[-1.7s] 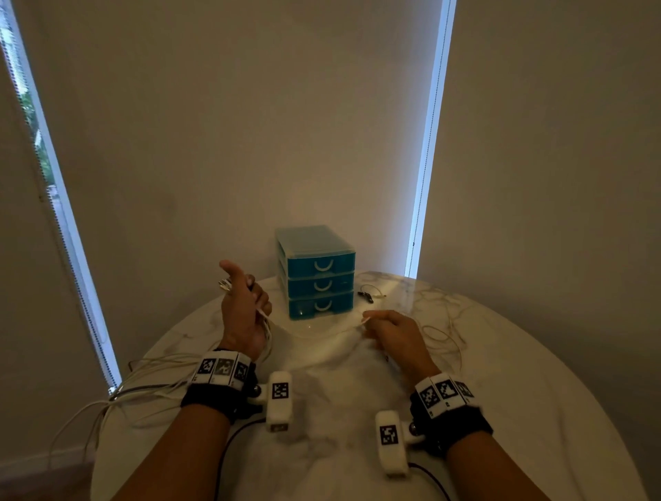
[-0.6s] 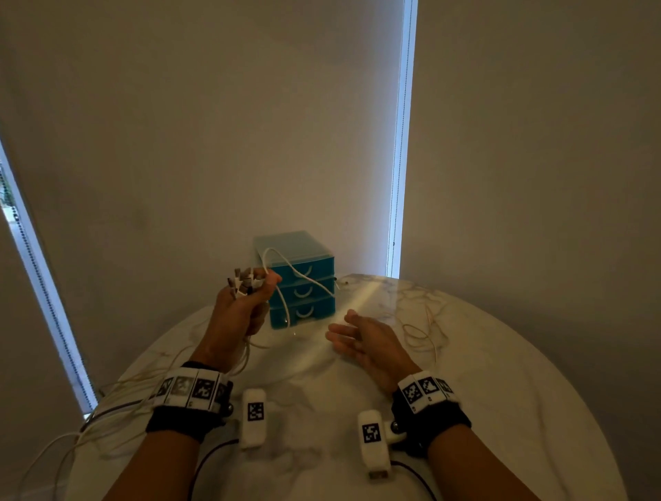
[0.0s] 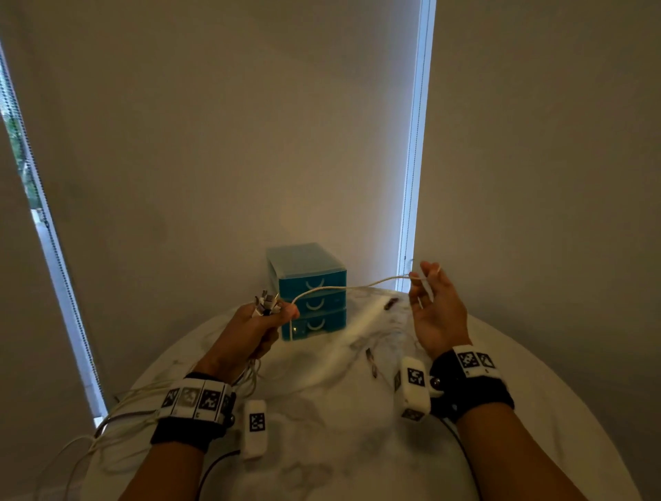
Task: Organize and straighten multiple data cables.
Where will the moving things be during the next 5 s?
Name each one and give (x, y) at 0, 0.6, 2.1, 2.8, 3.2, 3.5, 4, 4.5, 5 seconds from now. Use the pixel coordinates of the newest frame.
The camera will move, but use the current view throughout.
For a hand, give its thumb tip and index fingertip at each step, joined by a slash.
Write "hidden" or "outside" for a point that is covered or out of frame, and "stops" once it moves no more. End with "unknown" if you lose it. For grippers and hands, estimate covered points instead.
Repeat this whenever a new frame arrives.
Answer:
bundle of white and black data cables: (263, 310) (206, 274) (303, 332) (325, 338) (326, 307) (313, 343) (317, 308) (288, 313) (339, 335)
thin beige data cable: (437, 354) (437, 354) (437, 354) (437, 354) (445, 353) (370, 330) (352, 347) (360, 327) (382, 314)
left hand: (289, 306)/(295, 314) (224, 253)/(217, 247) (343, 293)/(331, 305) (353, 260)/(345, 306) (373, 288)/(338, 302) (324, 274)/(328, 294) (345, 277)/(338, 288) (285, 227)/(290, 253) (387, 323)/(377, 332)
right hand: (434, 270)/(426, 267) (260, 249)/(257, 228) (282, 362)/(269, 356) (302, 356)/(292, 342) (379, 366)/(382, 361) (367, 338)/(364, 330) (331, 336)/(334, 324) (388, 336)/(385, 329) (388, 304)/(389, 296)

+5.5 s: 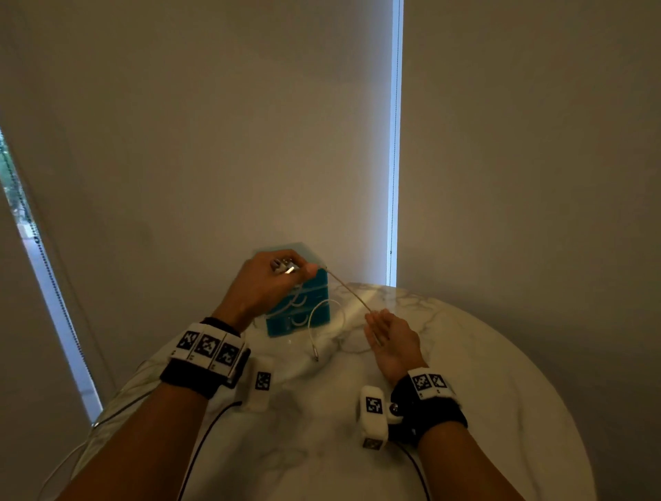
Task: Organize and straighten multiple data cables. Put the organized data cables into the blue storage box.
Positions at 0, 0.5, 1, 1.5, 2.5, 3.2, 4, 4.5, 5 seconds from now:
bundle of white and black data cables: (281, 271) (232, 268) (210, 258) (226, 276) (223, 318) (284, 367) (299, 340) (302, 350) (341, 304)
thin beige data cable: (349, 290) (300, 323) (283, 306) (321, 294) hidden hidden hidden hidden hidden
left hand: (314, 264)/(307, 273) (261, 257)/(259, 267) (244, 244)/(244, 257) (257, 267)/(255, 272) (252, 243)/(258, 266) (326, 294)/(310, 269) (205, 321)/(198, 330) (288, 319)/(279, 324) (214, 317)/(214, 327)
right hand: (382, 315)/(375, 312) (371, 291)/(365, 307) (319, 343)/(324, 326) (390, 283)/(394, 292) (224, 351)/(214, 327) (307, 298)/(302, 325) (347, 268)/(346, 298) (277, 332)/(287, 342) (362, 300)/(370, 315)

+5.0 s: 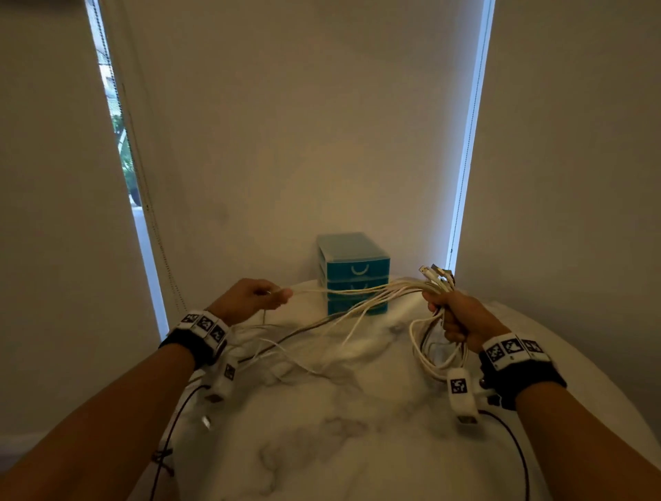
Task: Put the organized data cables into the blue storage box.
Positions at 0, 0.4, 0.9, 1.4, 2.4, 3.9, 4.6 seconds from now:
bundle of white and black data cables: (408, 294) (400, 294) (404, 273) (424, 283) (354, 294) (454, 223) (397, 269)
left hand: (290, 291)/(288, 301) (250, 309)/(219, 317) (388, 305)/(351, 251) (353, 335)/(334, 341) (180, 363)/(163, 370) (117, 351)/(119, 367) (373, 279)/(372, 290)
right hand: (428, 293)/(436, 309) (448, 286)/(448, 303) (423, 267)/(433, 283) (473, 266)/(477, 280) (404, 281)/(413, 297) (530, 197)/(525, 210) (417, 219)/(431, 203)

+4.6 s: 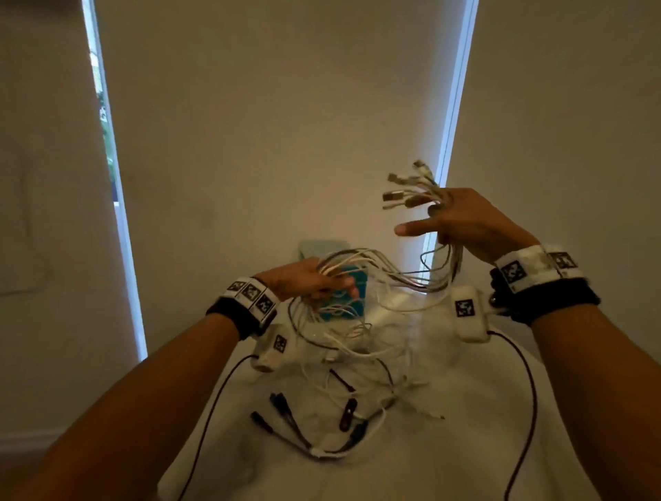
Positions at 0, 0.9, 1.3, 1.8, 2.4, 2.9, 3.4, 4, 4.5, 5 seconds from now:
bundle of white and black data cables: (377, 274) (323, 340) (348, 339) (379, 341) (405, 331) (393, 334) (401, 335) (391, 355) (410, 335) (413, 328)
left hand: (355, 283)/(352, 293) (306, 294)/(300, 273) (393, 257)/(384, 288) (392, 273)/(404, 313) (410, 320)/(407, 349) (398, 324)/(405, 346) (402, 322)/(402, 345) (408, 337)/(411, 353) (429, 305)/(424, 336) (414, 293)/(421, 336)
right hand: (396, 229)/(410, 216) (354, 281)/(350, 290) (342, 304)/(343, 313) (398, 297)/(376, 304) (401, 310)/(436, 302) (404, 302)/(402, 300) (419, 318)/(417, 308) (413, 322)/(403, 319) (440, 296)/(410, 299) (426, 291)/(418, 293)

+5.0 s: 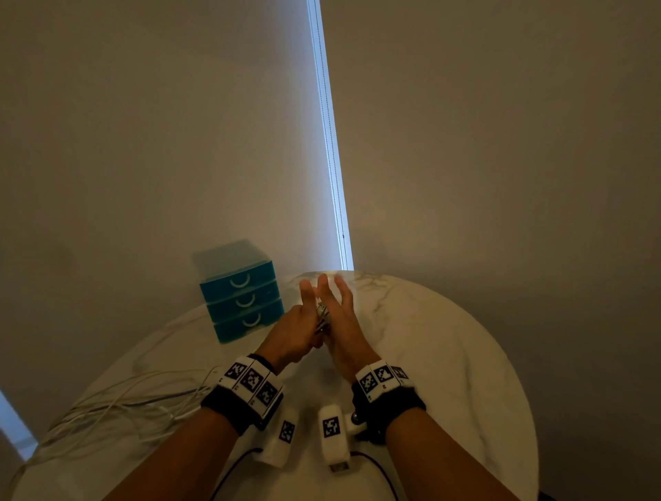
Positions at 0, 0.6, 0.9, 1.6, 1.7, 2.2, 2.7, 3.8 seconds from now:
bundle of white and black data cables: (320, 320) (325, 314) (325, 315) (312, 336) (315, 334) (316, 338) (290, 338) (269, 323)
left hand: (310, 282)/(334, 324) (311, 272)/(342, 319) (313, 259)/(324, 306) (324, 293)/(327, 342) (323, 306)/(317, 351) (308, 323)/(294, 361) (282, 317)/(286, 348) (250, 308)/(250, 351)
right hand: (318, 277)/(321, 278) (329, 275)/(319, 281) (312, 293)/(301, 307) (340, 288)/(313, 304) (342, 289)/(324, 305) (343, 288)/(344, 305) (289, 262)/(287, 258) (291, 298)/(292, 326)

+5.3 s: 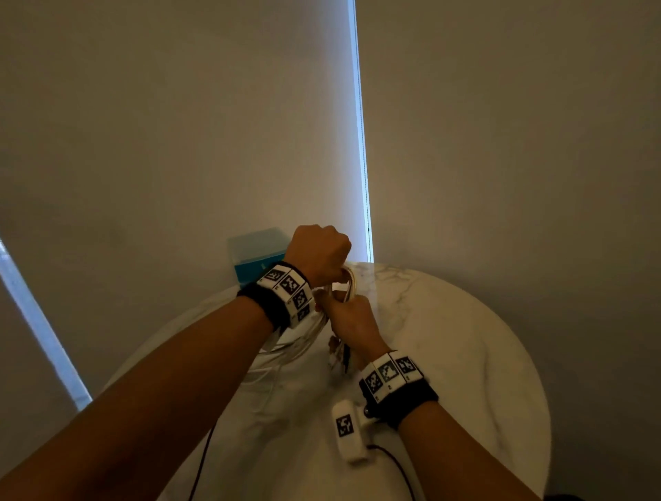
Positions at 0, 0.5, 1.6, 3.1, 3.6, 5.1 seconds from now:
bundle of white and black data cables: (325, 315) (326, 308) (339, 319) (304, 336) (315, 309) (363, 299)
left hand: (344, 271)/(333, 260) (332, 259)/(340, 256) (338, 335)/(328, 361) (294, 320)/(301, 287) (312, 287)/(325, 283) (348, 309)/(339, 326)
right hand: (320, 293)/(325, 313) (311, 300)/(307, 321) (346, 283)/(339, 303) (294, 356)/(299, 349) (296, 323)/(293, 319) (350, 274)/(338, 290)

